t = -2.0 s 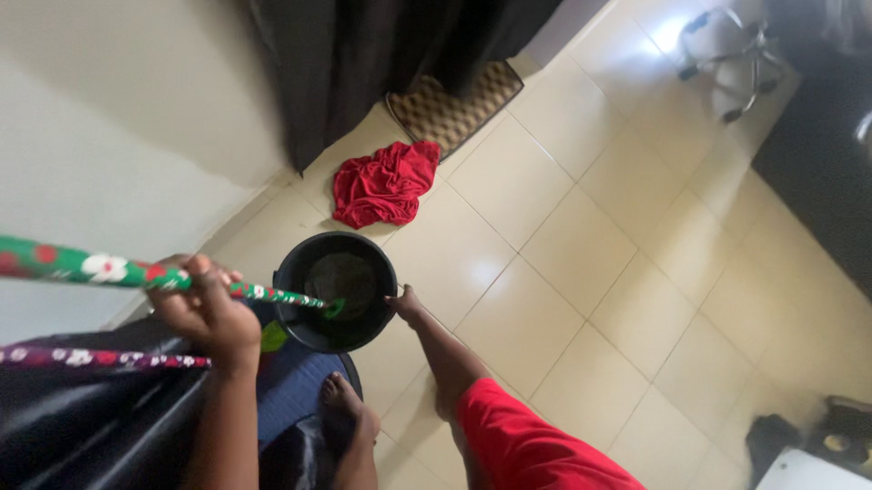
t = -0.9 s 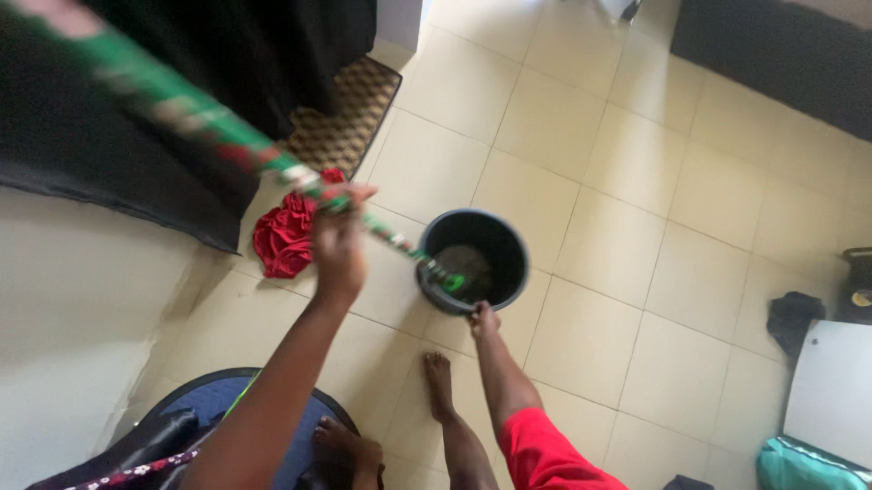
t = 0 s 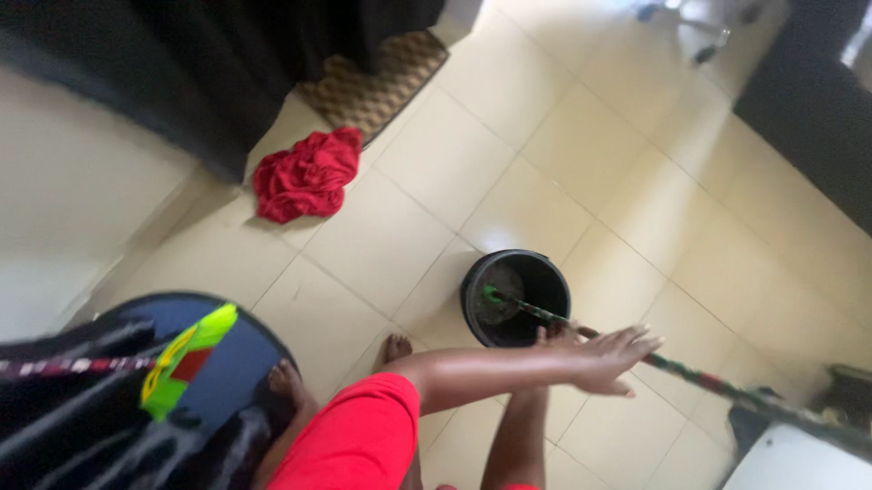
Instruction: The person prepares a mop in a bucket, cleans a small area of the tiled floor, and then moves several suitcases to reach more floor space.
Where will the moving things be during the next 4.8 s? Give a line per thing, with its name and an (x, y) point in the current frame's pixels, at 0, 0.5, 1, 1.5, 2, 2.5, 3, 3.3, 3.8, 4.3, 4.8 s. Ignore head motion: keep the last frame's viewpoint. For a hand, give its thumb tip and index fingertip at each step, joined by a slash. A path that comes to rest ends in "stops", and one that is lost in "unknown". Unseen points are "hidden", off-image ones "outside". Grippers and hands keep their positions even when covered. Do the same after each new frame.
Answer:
black plastic bucket: (515, 299) (470, 298) stops
mop with green floral handle: (651, 359) (568, 348) (519, 359) (476, 342) stops
red cloth: (307, 176) (307, 176) (307, 176) (307, 176) (307, 176) (156, 212) (148, 218) (152, 203) (361, 306) (375, 395) hidden
broom with lime green head and purple floral handle: (68, 366) (68, 366) (68, 366) (68, 366) (68, 366) (68, 366) (68, 366) (68, 366) (68, 366) (68, 366) outside
left hand: (634, 373)/(660, 349) (374, 368)/(366, 358) (344, 325)/(336, 316) (301, 316)/(287, 303) (220, 337)/(210, 323) (131, 285)/(91, 267) (17, 240)/(19, 224) (49, 240)/(54, 222) (351, 360)/(360, 349) (57, 284)/outside outside
right hand: (561, 329)/(556, 325) (615, 351)/(610, 352) (567, 387)/(539, 379) (390, 341)/(399, 346) (262, 241)/(264, 220) (112, 232)/(85, 209) (92, 182)/(85, 175) (145, 179)/(141, 171) (379, 320)/(385, 336) (304, 351)/(322, 343) outside

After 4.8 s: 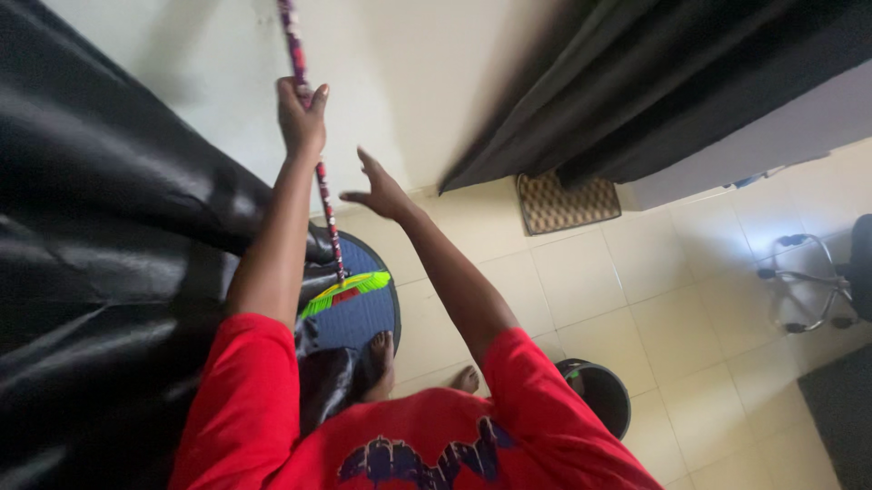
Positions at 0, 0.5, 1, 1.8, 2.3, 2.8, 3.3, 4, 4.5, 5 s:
broom with lime green head and purple floral handle: (313, 143) (456, 272) (511, 332) (516, 301) (527, 295) (510, 225) (541, 208) (553, 211) (504, 273) (482, 192)
left hand: (330, 89)/(306, 84) (512, 237)/(508, 221) (589, 301)/(561, 308) (623, 287)/(603, 270) (542, 252)/(532, 259) (485, 204)/(486, 205) (527, 199)/(520, 195) (611, 232)/(603, 216) (541, 246)/(523, 252) (555, 222)/(543, 215)
right hand: (345, 198)/(365, 151) (427, 247)/(438, 232) (479, 290)/(484, 291) (489, 235)/(493, 226) (507, 274)/(515, 284) (465, 213)/(474, 225) (465, 204)/(470, 203) (516, 224)/(514, 213) (482, 278)/(494, 287) (455, 200)/(468, 194)

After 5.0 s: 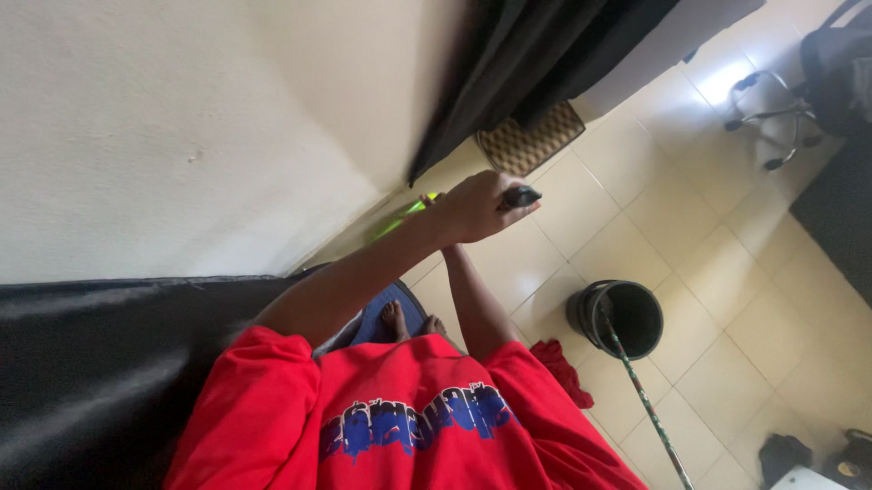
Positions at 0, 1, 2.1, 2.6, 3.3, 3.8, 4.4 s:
broom with lime green head and purple floral handle: (456, 207) (436, 207) (419, 204) (394, 167) (378, 128) (349, 129) (363, 166)
left hand: (540, 208)/(524, 203) (513, 183)/(485, 198) (481, 140)/(456, 170) (431, 98)/(405, 65) (420, 152)/(349, 90) (413, 165)/(350, 115) (552, 269)/(546, 215)
right hand: (423, 204)/(433, 192) (403, 205)/(410, 192) (396, 199)/(403, 190) (378, 172)/(394, 180) (380, 184)/(419, 156) (463, 280)/(499, 267) outside

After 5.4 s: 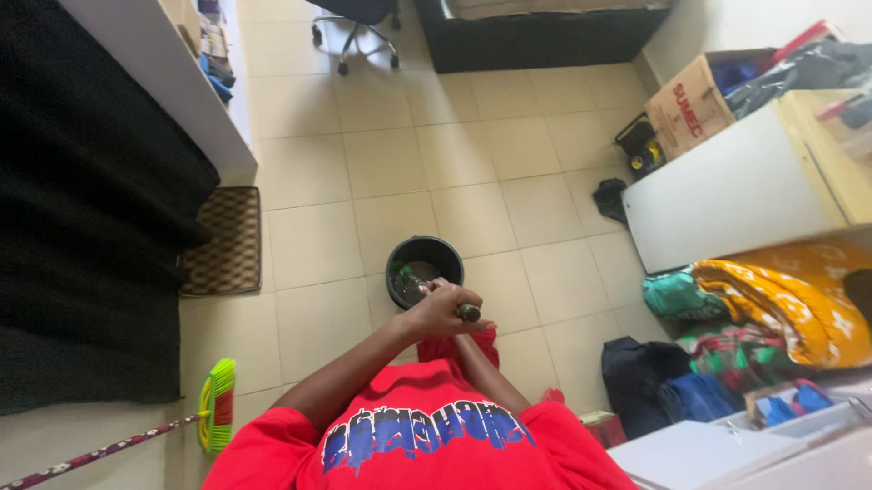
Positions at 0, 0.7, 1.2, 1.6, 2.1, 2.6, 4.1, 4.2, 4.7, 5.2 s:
black plastic bucket: (424, 271) (421, 223) (392, 161) (360, 106) (333, 60) (321, 71) stops
mop with green floral handle: (439, 294) (443, 202) (422, 116) (386, 46) outside outside outside outside outside outside
black office chair piled with clothes: (354, 16) (354, 16) (354, 16) (354, 16) (354, 16) (354, 16) outside outside outside outside
left hand: (491, 329)/(459, 319) (497, 197)/(474, 205) (472, 96)/(455, 105) (431, 21)/(415, 31) outside outside outside outside outside outside
right hand: (414, 301)/(421, 296) (414, 217)/(419, 213) (399, 138)/(402, 135) (372, 68)/(374, 66) (348, 3)/(347, 0) outside outside outside outside (405, 18)/(404, 5)

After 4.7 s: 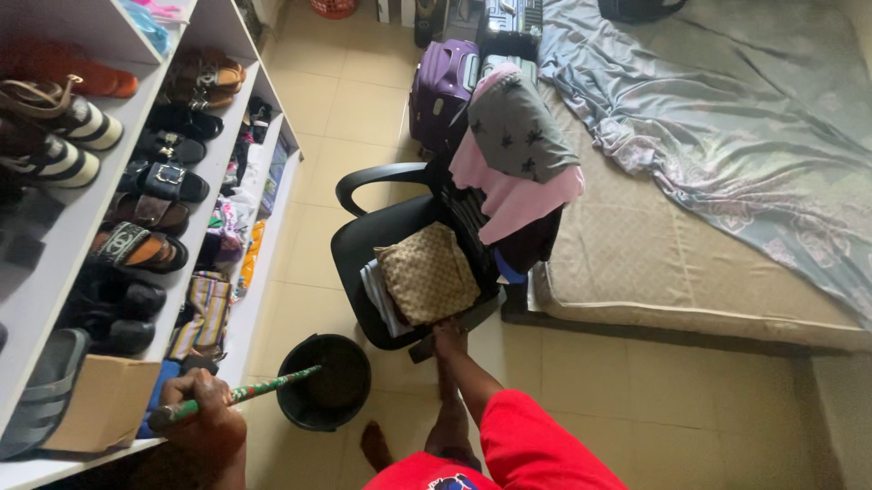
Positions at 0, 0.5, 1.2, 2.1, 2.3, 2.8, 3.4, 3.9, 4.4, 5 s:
black plastic bucket: (324, 382) (324, 382) (324, 382) (324, 382) (324, 382) (324, 382) (324, 382) (324, 382) (301, 344) (357, 229)
mop with green floral handle: (245, 393) (185, 477) outside outside (233, 489) outside outside (283, 418) (300, 335) (354, 233)
black office chair piled with clothes: (443, 245) (437, 281) (461, 363) (516, 482) outside (567, 485) stops
left hand: (203, 372)/(207, 387) (132, 468)/(139, 482) outside (220, 457)/(217, 465) (232, 453)/(229, 463) (269, 467)/(257, 485) outside (286, 438)/(256, 442) (317, 322)/(288, 328) (379, 250)/(352, 251)
right hand: (432, 340)/(433, 325) (419, 411)/(427, 380) outside/(479, 482) outside outside outside/(414, 469) (231, 470)/(246, 417) (284, 406)/(299, 372) (319, 340)/(328, 321) (345, 237)/(353, 229)

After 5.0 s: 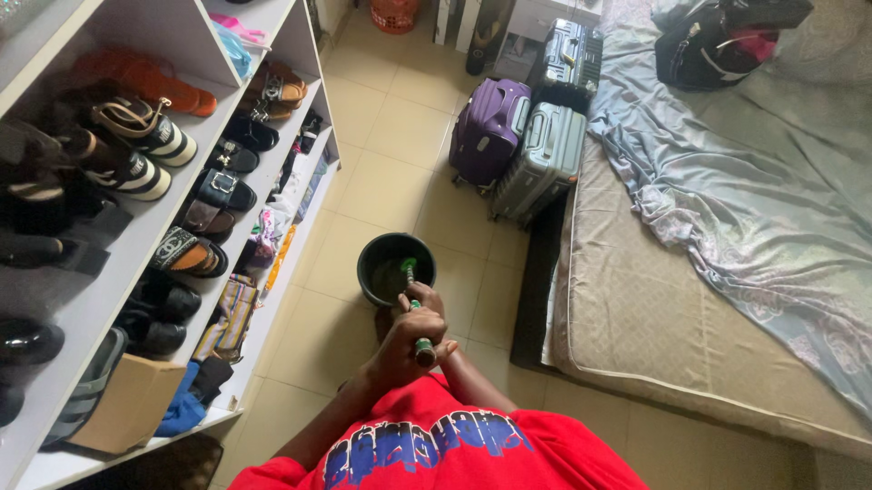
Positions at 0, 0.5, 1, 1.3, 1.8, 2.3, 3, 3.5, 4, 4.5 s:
black plastic bucket: (396, 269) (432, 215) (435, 202) (456, 196) stops
mop with green floral handle: (416, 306) (450, 223) (468, 163) (485, 148) (498, 144) (517, 167) (517, 167) (533, 177) (565, 219) (542, 218)
left hand: (451, 348)/(426, 345) (484, 240)/(460, 235) (506, 134)/(489, 139) (533, 112)/(511, 118) (553, 109)/(531, 121) (572, 120)/(552, 134) (572, 132)/(552, 145) (586, 177)/(561, 161) (533, 228)/(514, 226) (502, 229)/(489, 230)
right hand: (397, 296)/(405, 287) (435, 226)/(444, 211) (452, 171)/(444, 172) (457, 163)/(458, 167) (468, 168)/(475, 171) (490, 188)/(490, 190) (501, 174)/(496, 178) (542, 171)/(517, 180) (589, 224)/(566, 223) (546, 229)/(544, 221)

